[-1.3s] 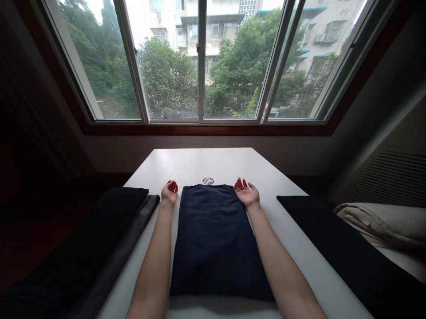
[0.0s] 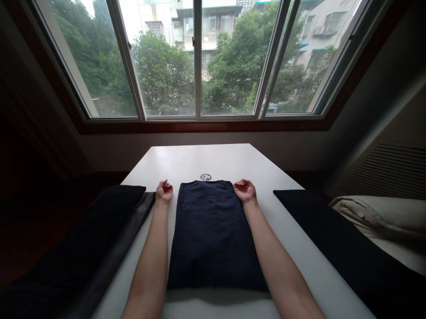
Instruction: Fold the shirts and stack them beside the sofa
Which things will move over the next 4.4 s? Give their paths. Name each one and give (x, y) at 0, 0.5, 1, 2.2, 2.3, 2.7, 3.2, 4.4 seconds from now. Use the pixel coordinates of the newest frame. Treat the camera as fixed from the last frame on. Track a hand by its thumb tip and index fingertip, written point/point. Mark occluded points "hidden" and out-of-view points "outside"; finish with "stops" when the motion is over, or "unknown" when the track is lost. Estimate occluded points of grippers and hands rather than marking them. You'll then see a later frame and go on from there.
left hand: (167, 179)/(162, 183) (175, 182)/(171, 181) (183, 187)/(188, 185) stops
right hand: (241, 180)/(247, 184) (239, 184)/(245, 180) (239, 185)/(244, 180) (239, 185)/(244, 180) (239, 185)/(244, 180) (240, 184)/(245, 180) (240, 185)/(245, 180) (182, 247)/(178, 217)

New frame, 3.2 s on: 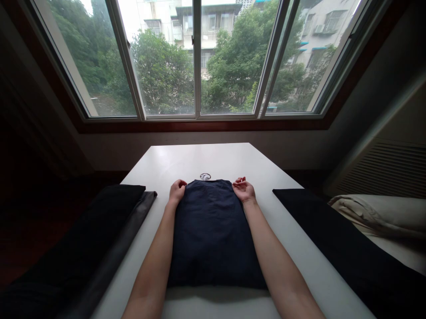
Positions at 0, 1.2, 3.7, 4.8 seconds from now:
navy blue folded shirt: (212, 231) (212, 231) (384, 130) (414, 158)
left hand: (184, 188)/(187, 186) (183, 185)/(184, 184) (402, 184)/(347, 130) (425, 143)/(413, 152)
right hand: (239, 184)/(244, 179) (181, 246)/(178, 216) unknown

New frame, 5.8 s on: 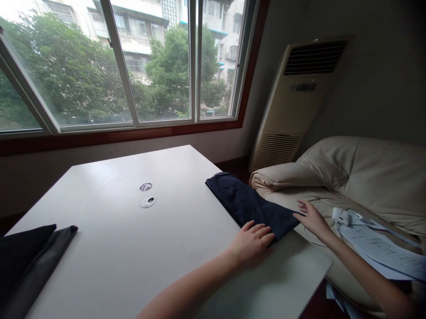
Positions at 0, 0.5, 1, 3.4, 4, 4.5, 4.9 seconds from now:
black polo shirt: (21, 252) (21, 252) (21, 252) hidden (164, 226) (165, 274) (167, 269)
left hand: (276, 252)/(277, 237) (273, 263)/(267, 235) (232, 294)/(235, 265) unknown

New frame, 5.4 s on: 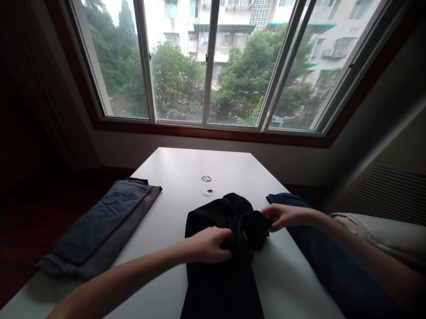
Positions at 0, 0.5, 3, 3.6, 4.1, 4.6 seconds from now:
black polo shirt: (223, 253) (209, 225) (205, 246) (205, 224) (207, 222) (207, 217)
left hand: (230, 258)/(231, 251) (180, 146)/(183, 141) (138, 235)/(141, 232) (165, 187)/(165, 183) (173, 180)/(169, 177) (179, 177)/(181, 174)
right hand: (272, 232)/(261, 226) (231, 150)/(236, 147) (273, 237)/(273, 235) (246, 196)/(246, 191) (245, 187)/(245, 185) (237, 179)/(239, 177)

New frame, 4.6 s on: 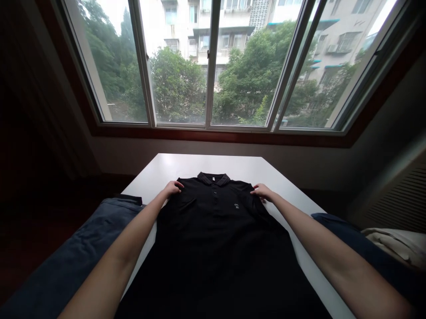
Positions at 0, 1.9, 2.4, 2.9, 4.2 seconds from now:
black polo shirt: (216, 244) (219, 232) (220, 232) (220, 233) (215, 235)
left hand: (180, 192)/(182, 187) (168, 185)/(166, 174) (169, 203)/(181, 193) (171, 203)/(178, 195) (189, 176)/(194, 178)
right hand: (251, 193)/(254, 189) (272, 198)/(276, 189) (268, 199)/(271, 197) (269, 191)/(268, 184) (256, 209)/(253, 203)

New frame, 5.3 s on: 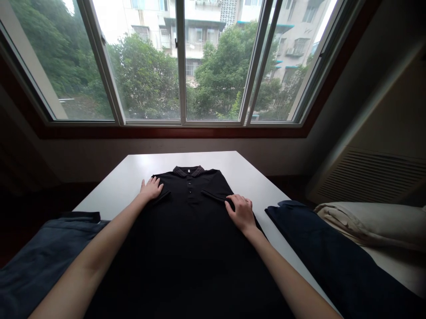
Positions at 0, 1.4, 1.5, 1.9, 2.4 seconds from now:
left hand: (162, 184)/(159, 179) outside/(220, 299) outside outside outside
right hand: (228, 202)/(226, 199) (244, 239)/(237, 222) (245, 249)/(237, 231) outside outside

